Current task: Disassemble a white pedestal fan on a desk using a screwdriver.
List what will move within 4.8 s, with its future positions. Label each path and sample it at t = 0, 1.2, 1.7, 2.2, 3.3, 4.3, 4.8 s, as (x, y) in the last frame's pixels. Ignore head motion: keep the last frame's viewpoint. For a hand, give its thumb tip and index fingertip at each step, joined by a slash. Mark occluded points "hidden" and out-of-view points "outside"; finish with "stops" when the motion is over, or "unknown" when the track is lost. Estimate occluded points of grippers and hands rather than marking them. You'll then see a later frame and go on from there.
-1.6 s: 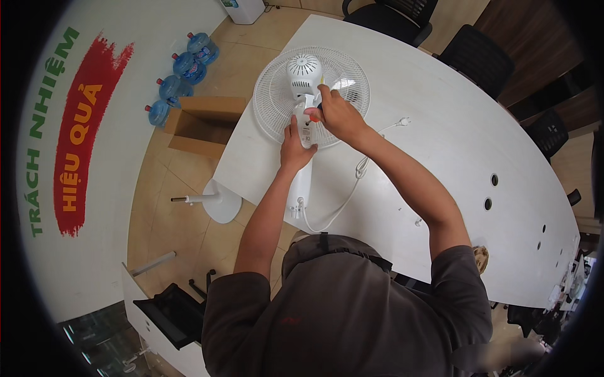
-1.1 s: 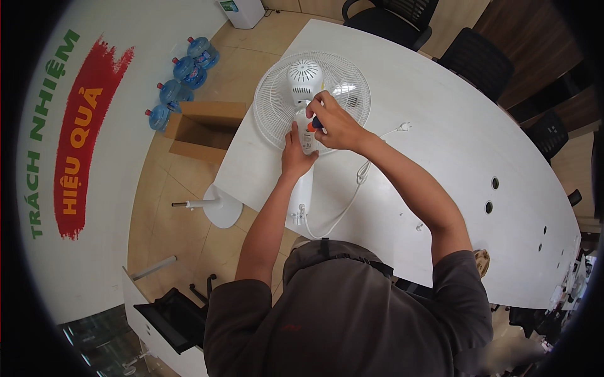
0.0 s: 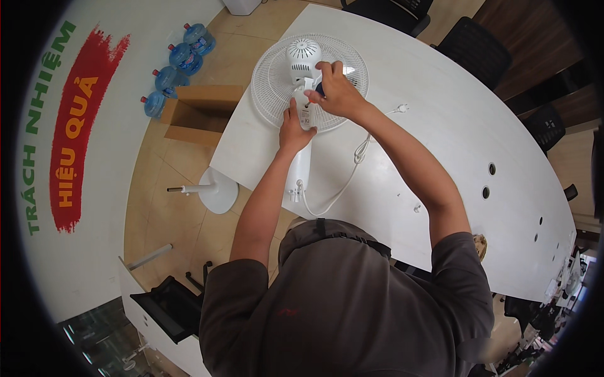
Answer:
right hand: (313, 91)/(320, 72) (313, 99)/(322, 76) (314, 93)/(320, 73) (318, 95)/(322, 79) (310, 97)/(309, 79) (316, 102)/(319, 90) (325, 104)/(327, 89)

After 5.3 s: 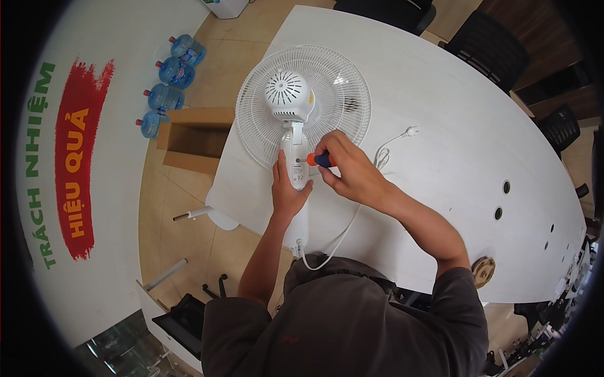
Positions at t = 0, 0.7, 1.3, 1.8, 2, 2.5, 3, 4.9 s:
orange and blue screwdriver: (316, 159) (433, 220) (459, 246) (454, 282) (442, 265) (407, 225) (379, 195) (423, 203)
white fan body with rear grille: (293, 137) (287, 126) (287, 124) (295, 117) (292, 126) (291, 126) (292, 130) (305, 131)
left hand: (310, 182)/(281, 149) (299, 170)/(271, 138) (297, 163)/(271, 133) (307, 160)/(278, 128) (307, 165)/(271, 138) (303, 166)/(293, 153) (298, 178)/(292, 160) (257, 130)/(259, 132)
right hand: (324, 168)/(322, 153) (436, 222)/(444, 217) (465, 250)/(468, 249) (459, 289)/(457, 289) (451, 271)/(450, 270) (421, 226)/(422, 224) (394, 197)/(396, 193) (295, 157)/(333, 128)

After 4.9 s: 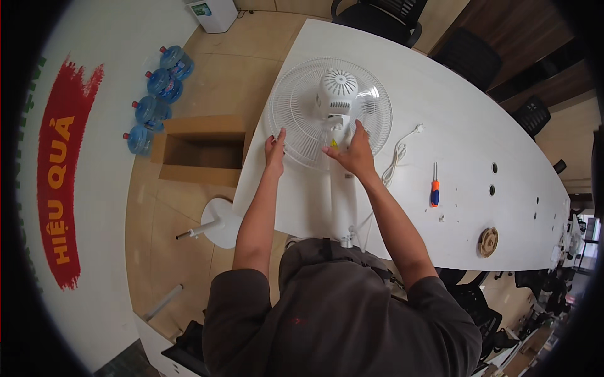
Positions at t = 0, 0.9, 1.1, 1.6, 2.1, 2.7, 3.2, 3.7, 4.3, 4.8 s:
white fan body with rear grille: (338, 127) (349, 129) (350, 141) (359, 170) (353, 177) (357, 187) (369, 170) (383, 167) (392, 166) (387, 161)
round white front fan grille: hidden (283, 95) (297, 92) (330, 112) (330, 122) (330, 136) (370, 103) (394, 107) (407, 110) (400, 109)
left hand: (279, 132)/(276, 136) (296, 118)/(268, 97) (335, 115)/(308, 86) (393, 134)/(394, 116) (343, 130)/(328, 114) (285, 162)/(301, 163) (318, 134)/(310, 123) (349, 131)/(326, 114) (368, 131)/(340, 111) (354, 134)/(328, 116)
right hand: (331, 151)/(362, 124) (353, 163)/(360, 134) (351, 170)/(346, 148) (354, 184)/(344, 170) (359, 187)/(350, 169) (359, 208)/(365, 193) (370, 180)/(370, 173) (432, 172)/(419, 169) (415, 171)/(401, 176) (427, 170)/(419, 173)

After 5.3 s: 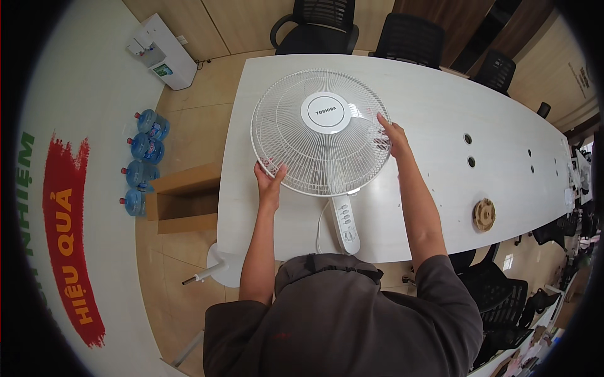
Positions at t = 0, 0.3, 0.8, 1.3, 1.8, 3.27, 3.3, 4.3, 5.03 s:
white fan body with rear grille: (333, 165) (333, 165) (330, 175) (329, 178) (327, 178) (325, 176) (325, 176) (328, 170) (320, 174)
round white front fan grille: (324, 119) (323, 120) (322, 134) (320, 139) (318, 135) (315, 128) (315, 128) (282, 139) (294, 136)
left hand: (283, 166)/(265, 156) (269, 141)/(265, 141) (265, 158)/(259, 150) (263, 163)/(256, 153) (263, 156)/(252, 149) (254, 148)/(252, 147) (253, 148)/(253, 147) (249, 151)/(252, 143) (247, 159)/(257, 149)
right hand: (380, 115)/(379, 124) (380, 118)/(385, 124) (380, 136)/(384, 133) (379, 142)/(383, 137) (379, 127)/(386, 132) (390, 108)/(380, 116) (391, 108)/(381, 117) (361, 113)/(349, 119) (421, 143)/(398, 142)

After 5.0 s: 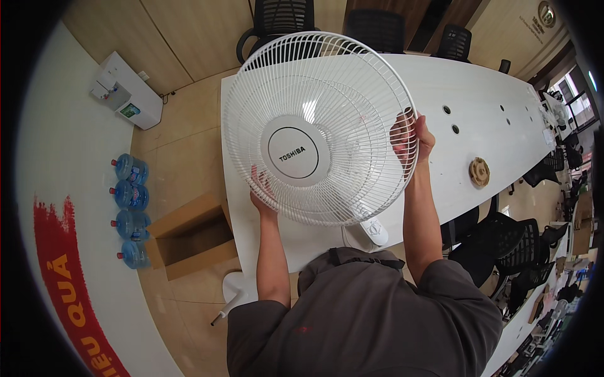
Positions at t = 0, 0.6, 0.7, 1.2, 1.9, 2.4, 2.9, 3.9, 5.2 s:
white fan body with rear grille: (326, 174) (323, 169) (320, 169) (297, 181) (320, 172) (329, 165) stops
round white front fan grille: (307, 139) (482, 126) (477, 131) (435, 112) (425, 102) stops
left hand: (249, 179)/(255, 168) (256, 180)/(241, 173) (255, 184)/(240, 179) (243, 204)/(245, 201) (258, 196)/(260, 192) (269, 192)/(268, 187) (272, 192)/(269, 187) (322, 166)/(303, 164) (320, 163)/(301, 165)
right hand: (427, 117)/(407, 121) (516, 139)/(512, 140) (488, 123)/(487, 128) (425, 123)/(431, 124) (407, 122)/(410, 119) (339, 140)/(340, 130) (320, 140)/(317, 128) (319, 142)/(314, 134) (312, 129)/(305, 115)

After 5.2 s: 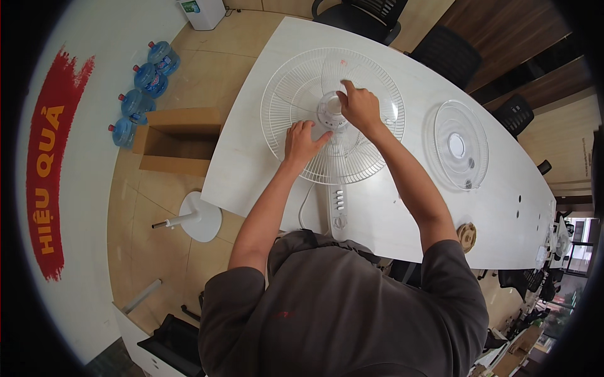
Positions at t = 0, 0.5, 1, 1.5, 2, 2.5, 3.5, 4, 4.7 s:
small white blade cap: (336, 105) (338, 102) (332, 102) (333, 91) (355, 92) (452, 171) (447, 155) (445, 156) (411, 206)
left hand: (330, 134)/(312, 126) (327, 130)/(309, 121) (325, 130)/(306, 121) (325, 132)/(308, 121) (326, 128)/(310, 119) (319, 135)/(306, 114) (308, 135)/(299, 117) (301, 139)/(296, 120) (312, 133)/(304, 115)
right hand: (340, 99)/(342, 84) (342, 90)/(344, 83) (335, 101)/(342, 90) (327, 98)/(334, 84) (345, 97)/(352, 84) (450, 165)/(452, 170) (447, 176)/(448, 177) (442, 158)/(443, 157) (423, 202)/(423, 203)

